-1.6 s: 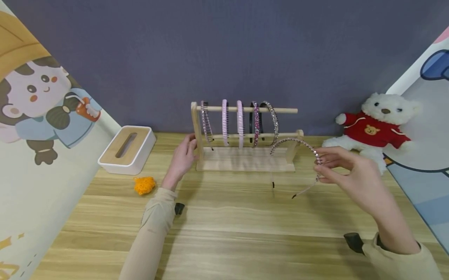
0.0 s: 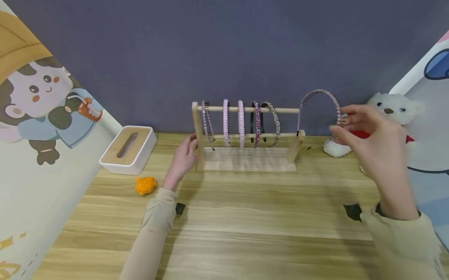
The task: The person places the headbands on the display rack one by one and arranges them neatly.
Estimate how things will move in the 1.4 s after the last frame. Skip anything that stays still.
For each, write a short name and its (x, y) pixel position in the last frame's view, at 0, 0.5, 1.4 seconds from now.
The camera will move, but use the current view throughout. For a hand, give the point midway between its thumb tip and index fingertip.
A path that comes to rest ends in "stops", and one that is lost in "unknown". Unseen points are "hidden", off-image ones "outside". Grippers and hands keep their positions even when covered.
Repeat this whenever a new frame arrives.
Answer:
thin pink beaded headband: (321, 91) (312, 86) (283, 98)
right hand: (341, 120) (331, 113) (295, 119)

